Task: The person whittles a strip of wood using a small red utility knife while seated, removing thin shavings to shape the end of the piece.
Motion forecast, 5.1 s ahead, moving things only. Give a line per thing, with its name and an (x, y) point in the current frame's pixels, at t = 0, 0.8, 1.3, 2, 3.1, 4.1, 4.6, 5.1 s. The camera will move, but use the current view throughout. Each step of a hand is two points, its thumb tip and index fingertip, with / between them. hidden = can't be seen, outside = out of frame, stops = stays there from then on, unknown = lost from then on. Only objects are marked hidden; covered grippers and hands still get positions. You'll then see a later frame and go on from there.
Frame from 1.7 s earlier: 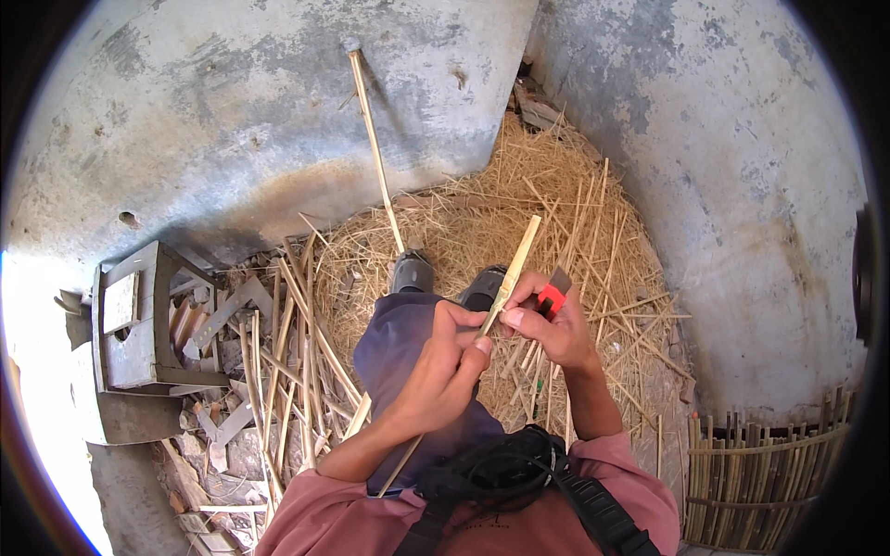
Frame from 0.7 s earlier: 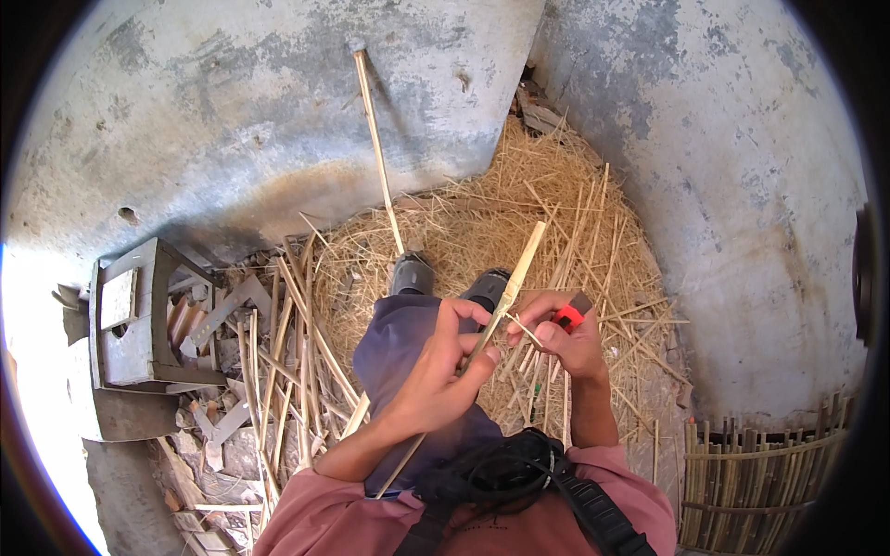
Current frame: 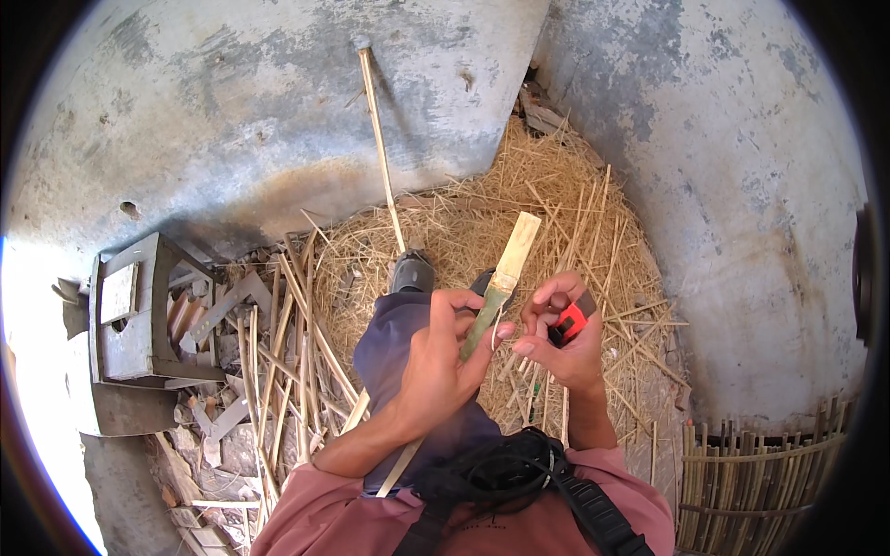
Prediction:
red utility knife: (570, 321) (515, 323) (511, 315) (506, 313) (506, 328) (499, 321) (504, 332) (503, 330)
left hand: (497, 327)/(473, 300) (473, 305)/(471, 312) (475, 307)/(472, 314) (477, 309)/(476, 315) (469, 325)/(467, 319) (460, 319)/(464, 321) stops
right hand: (513, 340)/(534, 297) (507, 325)/(494, 322) (505, 318)/(497, 313) (500, 319)/(495, 330) (495, 329)/(492, 322) (492, 324)/(479, 329) (498, 340)/(493, 324) (496, 338)/(507, 335)

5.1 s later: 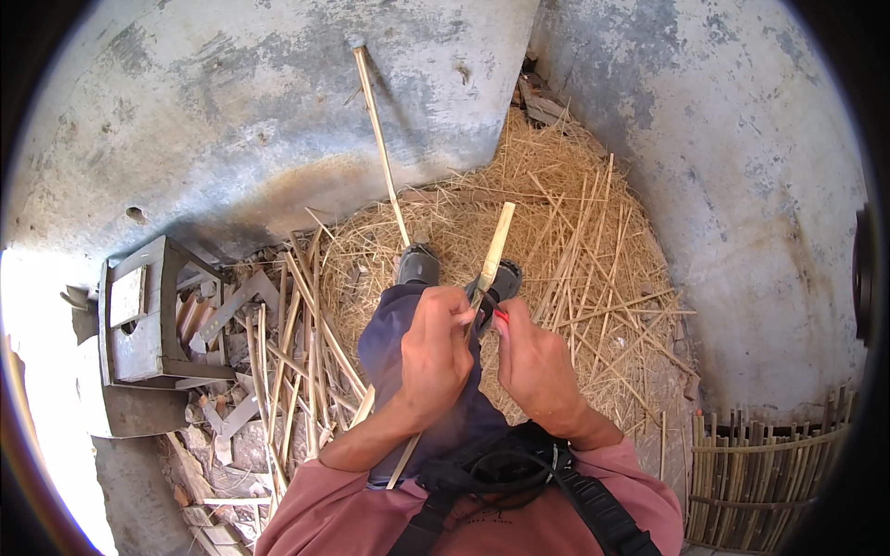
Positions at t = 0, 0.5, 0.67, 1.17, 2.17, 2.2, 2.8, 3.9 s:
red utility knife: (501, 317) (509, 306) (564, 308) (544, 270) (524, 304) (521, 305) (506, 291) (501, 290)
left hand: (452, 303)/(462, 308) (459, 306)/(459, 302) (457, 307)/(454, 303) (433, 294)/(437, 284) (480, 326)/(490, 338) (482, 328)/(493, 337) (505, 328)/(487, 316) (503, 327)/(484, 315)
right hand: (494, 325)/(505, 322) (504, 316)/(511, 308) (545, 313)/(538, 295) (503, 275)/(513, 241) (521, 307)/(507, 304) (518, 308)/(505, 306) (502, 297)/(509, 302) (500, 294)/(504, 301)

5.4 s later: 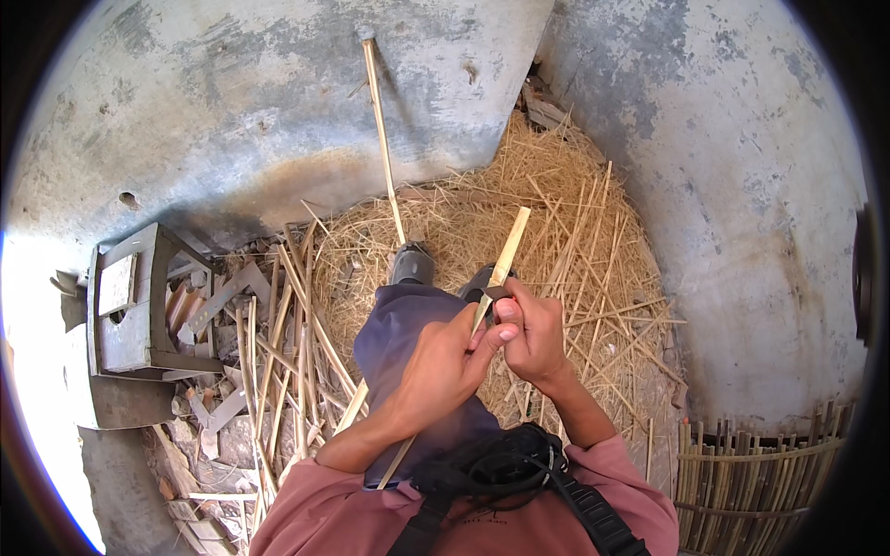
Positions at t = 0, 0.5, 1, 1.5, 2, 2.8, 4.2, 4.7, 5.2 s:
red utility knife: (502, 295) (517, 292) (500, 285) (502, 287) (491, 296) (499, 289) (558, 267) (512, 331) (525, 308)
left hand: (507, 328)/(493, 323) (510, 332)/(464, 348) (507, 324)/(463, 344) (512, 326)/(467, 346) (513, 326)/(469, 345) (508, 323)/(497, 325) (448, 370)/(466, 347) (454, 369)/(475, 351) (461, 344)/(474, 361)
right hand: (499, 301)/(501, 308) (513, 296)/(507, 306) (495, 292)/(501, 298) (497, 293)/(502, 300) (496, 301)/(494, 308) (495, 297)/(501, 303) (575, 249)/(531, 226) (490, 342)/(513, 318) (503, 318)/(523, 299)

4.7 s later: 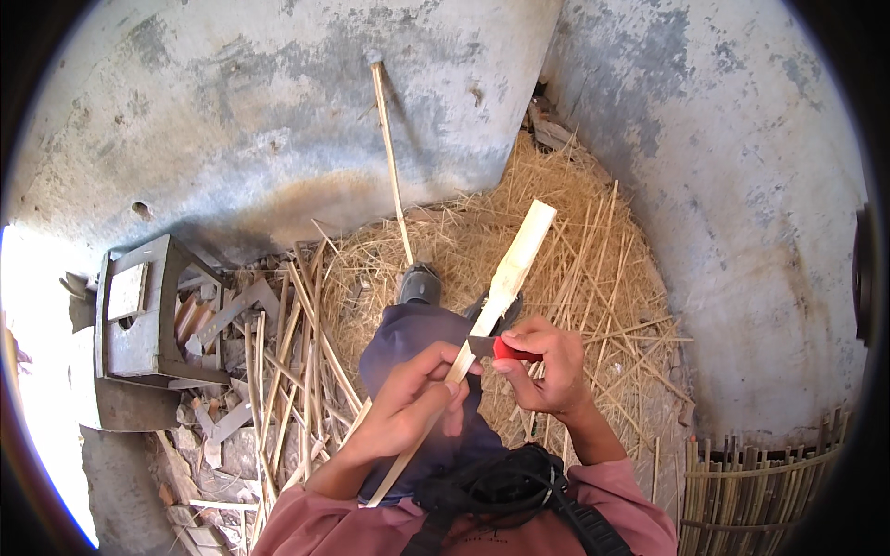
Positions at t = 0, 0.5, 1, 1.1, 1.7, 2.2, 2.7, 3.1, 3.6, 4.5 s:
flat bamboo strip: (467, 354) (471, 344) (470, 337) (469, 337) (481, 344) (487, 344) (488, 337) (492, 339) (490, 333) (493, 320)
red utility knife: (510, 350) (523, 328) (516, 321) (518, 323) (528, 331) (536, 327) (544, 311) (539, 313) (545, 297) (520, 292)
left hand: (454, 387)/(475, 370) (461, 363)/(474, 380) (462, 356)/(467, 377) (463, 356)/(467, 375) (477, 363)/(494, 333) (485, 367)/(490, 336) (485, 367)/(486, 337) (488, 369)/(487, 344) (490, 357)/(483, 346) (523, 308)/(515, 286)
right hand: (489, 362)/(511, 338) (502, 338)/(521, 320) (496, 329)/(517, 313) (495, 331)/(516, 313) (517, 340)/(529, 320) (524, 338)/(536, 316) (530, 318)/(541, 298) (555, 310)/(540, 296) (554, 288)/(532, 296) (518, 291)/(509, 288)

